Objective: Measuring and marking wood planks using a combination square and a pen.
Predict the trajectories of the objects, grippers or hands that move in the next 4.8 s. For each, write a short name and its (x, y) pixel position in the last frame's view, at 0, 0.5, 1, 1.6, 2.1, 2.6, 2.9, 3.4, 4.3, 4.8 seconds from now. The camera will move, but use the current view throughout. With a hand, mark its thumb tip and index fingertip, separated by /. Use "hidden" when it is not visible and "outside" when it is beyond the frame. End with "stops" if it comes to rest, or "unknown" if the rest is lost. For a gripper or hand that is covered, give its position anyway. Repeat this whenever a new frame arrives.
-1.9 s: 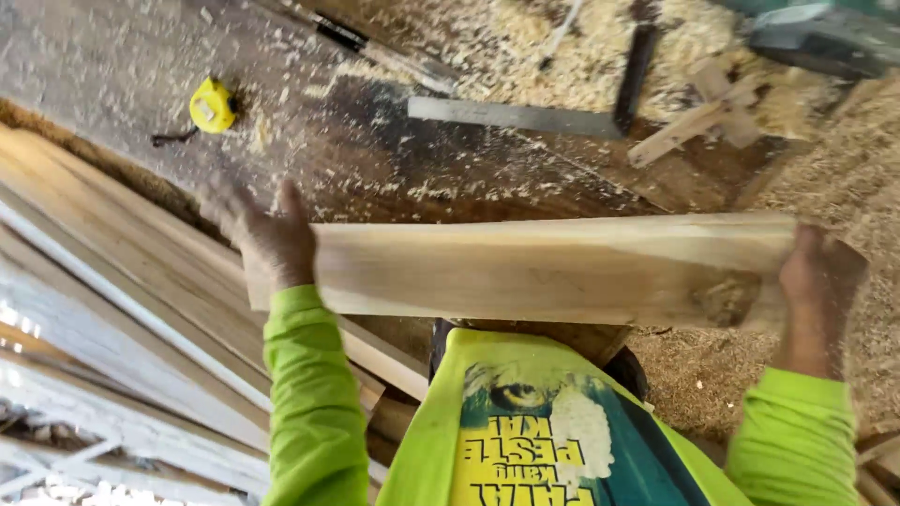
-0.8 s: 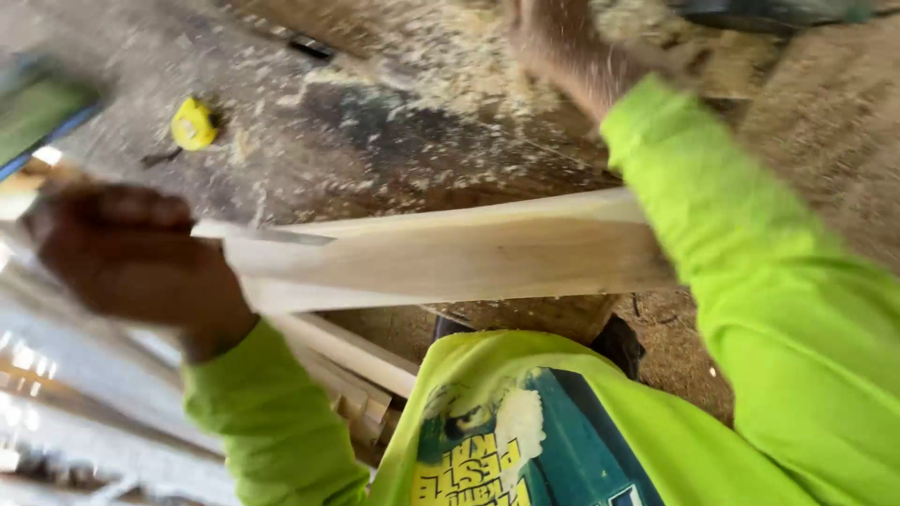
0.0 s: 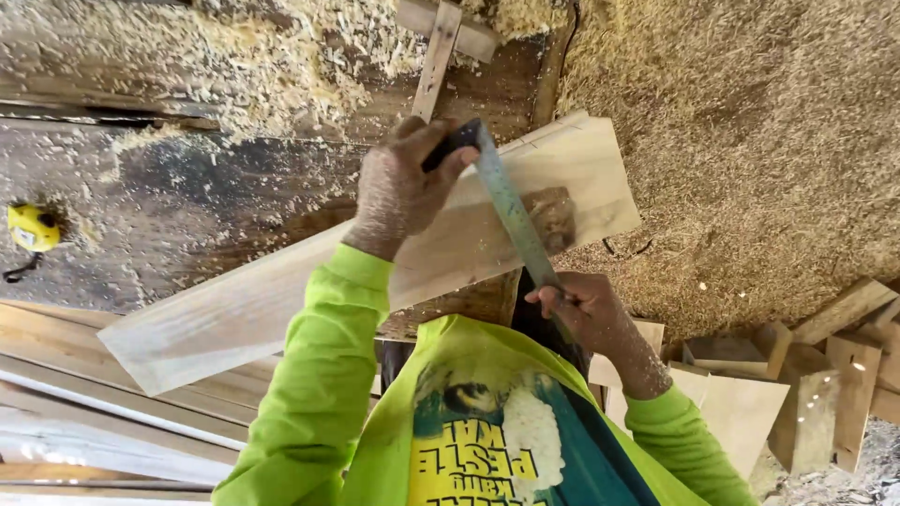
metal square with black handle: (499, 183) (529, 203) (534, 193) (538, 187) (539, 197) (384, 234) (374, 264) (295, 291) (311, 302) (297, 304)
white pen with black ends: hidden (716, 279) (596, 214) (583, 199) (609, 301) (521, 317) (436, 299) (312, 270) (304, 273) (238, 242)
left hand: (469, 156)/(455, 128) (524, 184)/(516, 126) (534, 184)/(522, 115) (538, 179)/(525, 109) (540, 189)/(529, 125) (374, 199)/(317, 148) (266, 334)/(269, 280) (268, 331)/(228, 284) (266, 301)/(244, 261) (261, 299)/(245, 268)
right hand: (541, 301)/(534, 303) (741, 264)/(673, 256) (581, 183)/(581, 173) (559, 167)/(560, 153) (583, 268)/(579, 259) (488, 303)/(482, 277) (391, 300)/(381, 243) (290, 271)/(290, 257) (304, 273)/(299, 265) (250, 242)/(250, 238)

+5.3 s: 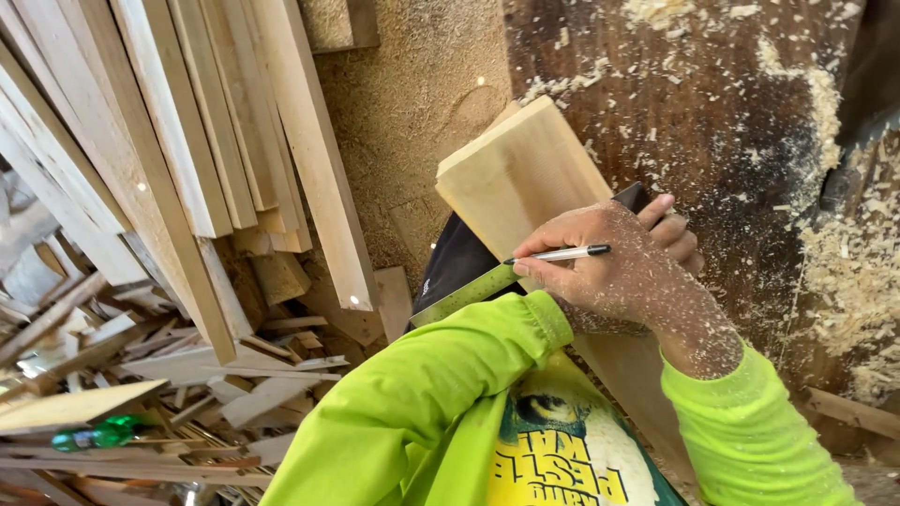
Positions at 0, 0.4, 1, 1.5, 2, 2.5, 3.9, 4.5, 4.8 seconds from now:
wooden plank with a dark knot: (626, 351) (626, 351) (624, 299) (607, 271) (640, 295) (689, 274) stops
metal square with black handle: (485, 287) (524, 250) hidden hidden hidden hidden outside stops
white pen with black ends: (560, 254) (590, 217) (862, 435) (808, 410) (801, 429) outside (892, 482) stops
left hand: (646, 283)/(657, 259) (649, 279)/(661, 267) (619, 154)/(587, 160) (441, 24)/(400, 96) (430, 112)/(410, 161) unknown
right hand: (525, 271)/(522, 256) (551, 231)/(552, 224) (863, 403)/(887, 415) (819, 391)/(812, 401) (818, 407)/(806, 416) outside (861, 460)/(897, 462) stops

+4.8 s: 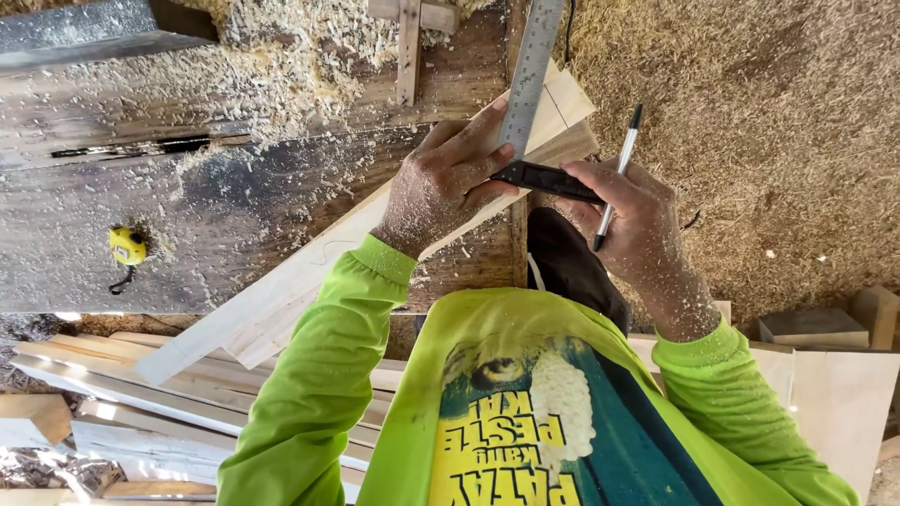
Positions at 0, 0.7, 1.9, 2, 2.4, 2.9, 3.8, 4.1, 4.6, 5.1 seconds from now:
metal square with black handle: (522, 105) (519, 108) (538, 114) (536, 122) (371, 251) (194, 362) (185, 342) (185, 342) (195, 342) (194, 337)
white pen with black ends: (619, 176) (651, 146) (641, 207) (619, 221) (419, 314) (218, 360) (188, 345) (190, 343) (93, 357) (119, 344)
left hand: (511, 192)/(514, 149) (512, 193)/(511, 149) (521, 204)/(519, 163) (522, 216)/(515, 163) (344, 341)/(325, 286) (221, 437)/(207, 420) (215, 364)/(225, 356) (212, 365)/(223, 356) (214, 366)/(229, 358) (216, 364)/(232, 355)
right hand: (561, 202)/(570, 165) (659, 150)/(625, 104) (606, 175)/(600, 168) (585, 206)/(584, 206) (385, 340)/(381, 300) (206, 377)/(220, 361) (185, 364)/(191, 332) (190, 362)/(191, 330) (94, 380)/(125, 349) (120, 355)/(135, 339)

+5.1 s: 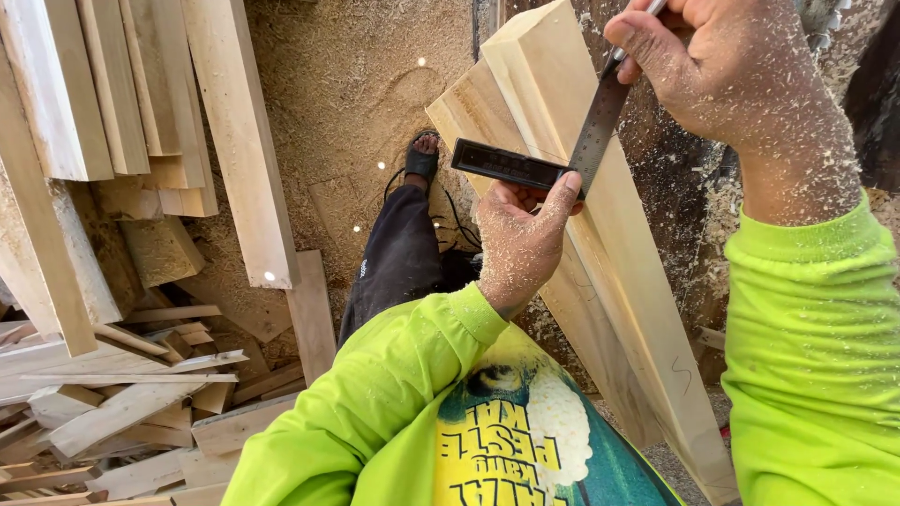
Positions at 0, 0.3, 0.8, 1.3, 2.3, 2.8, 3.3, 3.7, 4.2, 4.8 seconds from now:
wooden plank with a dark knot: (622, 239) (622, 239) (622, 239) (619, 249) (526, 280) (566, 288) (645, 311) stops
metal square with black handle: (599, 124) (599, 125) (618, 133) hidden hidden hidden (783, 463) (751, 466) (746, 432) (741, 425)
white pen with black ends: (641, 22) (631, 27) (801, 137) (807, 496) (695, 402) (720, 419) (744, 483) outside (746, 474) (728, 461)
left hand: (572, 177)/(565, 179) (573, 176)/(565, 178) (570, 196)/(568, 196) (588, 34)/(589, 19) (493, 114)/(427, 51) (613, 68)/(531, 59) (706, 415)/(755, 395) (750, 476)/(752, 474) (749, 429)/(766, 426) (752, 422)/(768, 420)
right hand: (623, 30)/(635, 46) (611, 29)/(623, 44) (693, 106)/(687, 88) (815, 455)/(794, 438) (692, 406)/(672, 410) (728, 410)/(716, 405) (769, 472)/(748, 457) (754, 483)/(752, 481) (732, 441)/(741, 452) (720, 438)/(725, 433)

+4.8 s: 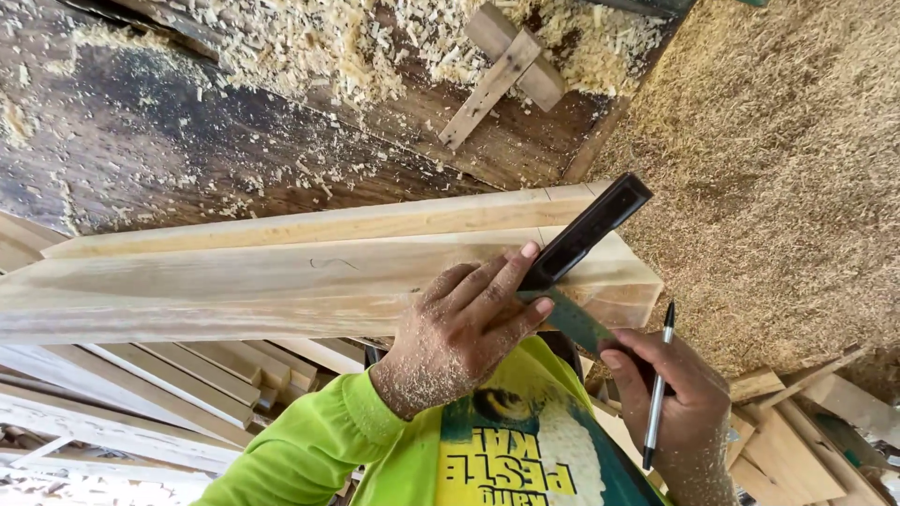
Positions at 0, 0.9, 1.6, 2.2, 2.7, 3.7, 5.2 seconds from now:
metal square with black handle: (574, 320) (585, 321) (569, 309) (587, 317) (547, 331) (58, 376) (52, 380)
white pen with black ends: (658, 387) (790, 388) (653, 358) (718, 399) (706, 432) (26, 344) (42, 342)
left hand: (519, 331)/(549, 299) (520, 331)/(548, 291) (512, 328)/(542, 286) (520, 322)/(545, 287) (507, 434)/(459, 328) outside (37, 373)/(58, 342)
right hand: (608, 351)/(620, 330) (821, 389)/(732, 327) (594, 318)/(592, 295) (638, 353)/(634, 338) (640, 390)/(631, 380) (35, 362)/(49, 339) (46, 354)/(51, 320)

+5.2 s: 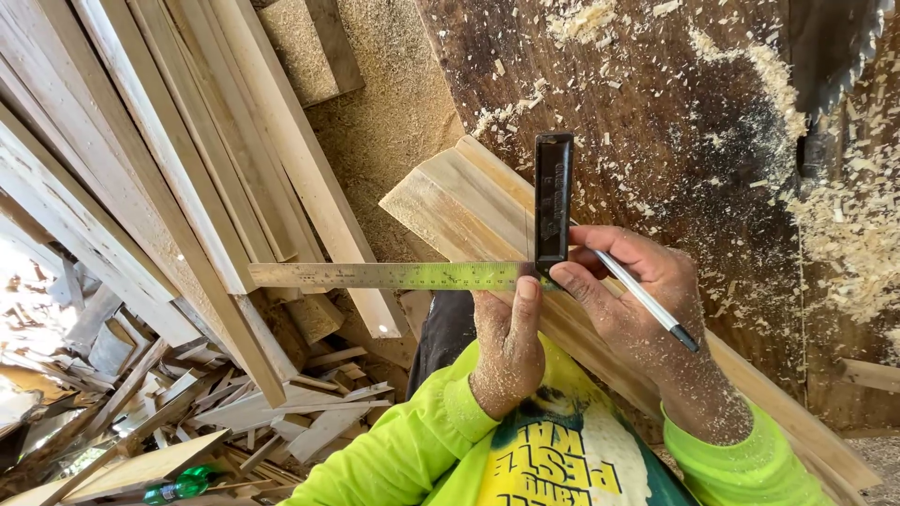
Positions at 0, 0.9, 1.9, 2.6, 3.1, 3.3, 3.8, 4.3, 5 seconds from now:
wooden plank with a dark knot: (619, 344) (619, 344) (619, 344) (626, 248) (600, 292) (633, 303) (647, 360) (647, 360) (551, 268)
metal square with black handle: (481, 275) (446, 261) (628, 249) outside outside stops
white pen with black ends: (640, 292) (524, 276) (872, 305) outside (835, 447) (825, 447) (787, 446) (303, 234) (289, 132)
cross-shaped wooden marking gauge: (872, 375) (872, 375) (872, 375) (872, 375) (872, 375) (872, 375) (872, 375) outside (462, 174)
left hand: (525, 280)/(527, 247) (547, 282)/(535, 263) (544, 271)/(474, 209) (443, 54)/(408, 36) (338, 170)/(323, 170) (346, 172)/(328, 180) (740, 449)/(830, 410) (337, 234)/(357, 213) (310, 138)/(343, 136)
right hand: (556, 272)/(569, 235) (458, 269)/(454, 256) (761, 253)/(754, 241) outside (827, 411)/(813, 416) (848, 421)/(845, 417) (766, 406)/(767, 405) outside (493, 183)/(440, 157)

